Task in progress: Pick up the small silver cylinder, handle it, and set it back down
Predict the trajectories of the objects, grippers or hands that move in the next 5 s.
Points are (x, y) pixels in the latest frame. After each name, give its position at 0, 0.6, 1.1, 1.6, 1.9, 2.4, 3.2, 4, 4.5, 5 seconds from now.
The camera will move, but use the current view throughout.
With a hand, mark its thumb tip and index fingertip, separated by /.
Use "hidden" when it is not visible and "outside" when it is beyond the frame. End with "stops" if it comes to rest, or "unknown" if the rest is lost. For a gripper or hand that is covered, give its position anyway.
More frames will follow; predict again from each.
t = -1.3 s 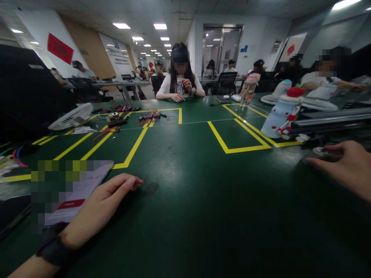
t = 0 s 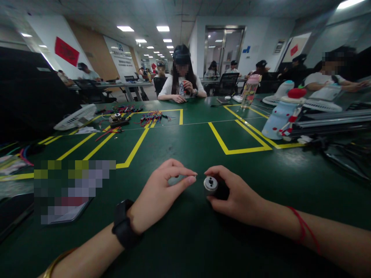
small silver cylinder: (210, 185) (276, 159) (309, 161) (309, 161) (309, 161) (309, 161) (314, 157) (203, 188) (211, 186) (253, 162)
tiny metal gear: (196, 176) (204, 195) (204, 195) (284, 140) hidden hidden hidden (204, 183) (203, 185) (201, 193)
left hand: (196, 179)/(198, 177) (136, 176)/(139, 176) (131, 175)/(135, 176) (129, 176)/(133, 176) (131, 177)/(133, 176) (130, 178)/(133, 177) (133, 179)/(135, 178) (170, 183)/(175, 177) (201, 187)/(204, 184) (157, 174)/(161, 173)
right hand: (211, 201)/(205, 177) (271, 164)/(274, 149) (242, 187)/(237, 167) (287, 146)/(289, 144) (313, 152)/(317, 154) (318, 153)/(322, 156) (303, 161)/(322, 155) (204, 204)/(205, 177) (209, 197)/(208, 178) (249, 168)/(250, 153)

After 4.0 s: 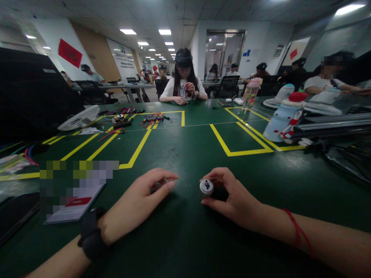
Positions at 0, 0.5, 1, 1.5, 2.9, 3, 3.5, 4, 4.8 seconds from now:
small silver cylinder: (206, 189) (214, 187) (255, 164) hidden (308, 162) (308, 162) (305, 159) (206, 189) (214, 184)
tiny metal gear: (207, 185) (206, 186) (204, 194) (204, 194) hidden hidden hidden hidden (202, 188)
left hand: (174, 184)/(179, 178) (205, 188)/(207, 185) (162, 175)/(164, 173) (135, 174)/(138, 175) (136, 179)/(137, 180) (137, 180)/(137, 180) (137, 179)/(139, 181) (138, 178)/(140, 180) (203, 188)/(203, 188)
right hand: (207, 205)/(208, 178) (213, 198)/(211, 179) (252, 170)/(252, 155) (273, 166)/(280, 147) (319, 155)/(321, 155) (319, 157)/(319, 152) (303, 161)/(312, 154) (210, 204)/(204, 186) (214, 195)/(210, 178)

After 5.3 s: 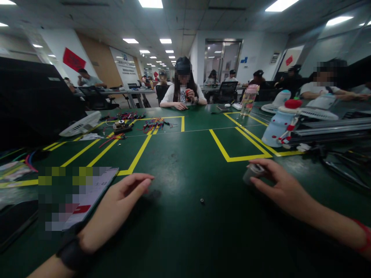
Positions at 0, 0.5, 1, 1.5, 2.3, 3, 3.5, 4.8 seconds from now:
small silver cylinder: (253, 174) (310, 169) (310, 169) (310, 169) (310, 169) (310, 169) (289, 165) (212, 190)
tiny metal gear: (202, 201) (202, 201) (264, 156) hidden hidden hidden hidden (200, 193)
left hand: (150, 183)/(153, 179) (138, 184)/(140, 182) (141, 187)/(143, 184) (143, 188)/(143, 186) (141, 190)/(142, 187) (140, 190)/(142, 187) (142, 190)/(144, 187) (198, 194)/(201, 195)
right hand: (253, 179)/(250, 162) (262, 178)/(262, 161) (269, 160)/(266, 158) (321, 159)/(326, 160) (315, 160)/(318, 161) (319, 162)/(316, 162) (289, 170)/(294, 158) (212, 203)/(210, 187)

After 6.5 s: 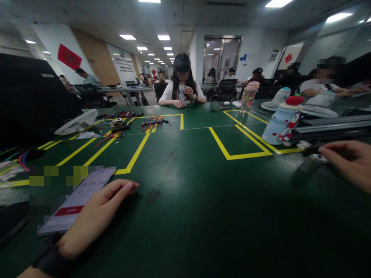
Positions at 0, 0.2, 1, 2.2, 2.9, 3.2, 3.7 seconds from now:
small silver cylinder: (312, 164) (312, 164) (312, 164) (207, 195) (209, 191) (216, 186) (318, 164)
tiny metal gear: hidden hidden hidden hidden (200, 189) (201, 200) (201, 200)
left hand: (135, 184)/(139, 185) (134, 185)/(137, 187) (135, 186)/(137, 187) (140, 188)/(143, 185) (199, 190)/(201, 191) (197, 194)/(197, 190) (134, 183)/(138, 181)

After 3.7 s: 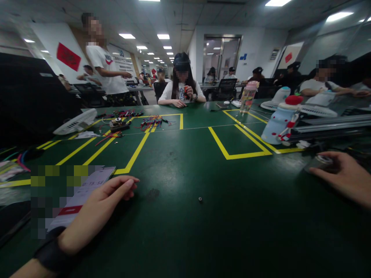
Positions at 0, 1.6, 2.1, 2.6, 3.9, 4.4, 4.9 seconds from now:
small silver cylinder: (317, 164) (315, 165) (315, 165) (315, 165) (212, 188) stops
tiny metal gear: (201, 199) hidden hidden hidden hidden (209, 184) (212, 183)
left hand: (134, 183)/(138, 182) (140, 189)/(143, 189) (140, 191)/(143, 190) (140, 191)/(142, 190) (140, 191)/(143, 190) (193, 186)/(198, 181) (211, 182)/(216, 185)

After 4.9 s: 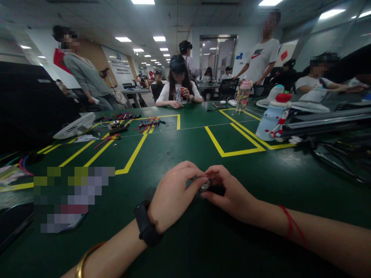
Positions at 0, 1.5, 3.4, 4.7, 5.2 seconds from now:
small silver cylinder: (205, 185) (309, 160) (309, 160) (201, 187) (203, 183)
tiny metal gear: (207, 179) (198, 193) hidden (202, 180) (193, 193)
left hand: (204, 177)/(209, 180) (135, 191)/(137, 193) (139, 195)/(141, 198) (202, 177)/(206, 181) (195, 195)/(197, 189)
right hand: (206, 196)/(205, 176) (295, 161)/(312, 144) (318, 153)/(320, 153) (200, 202)/(197, 179) (203, 193)/(200, 178)

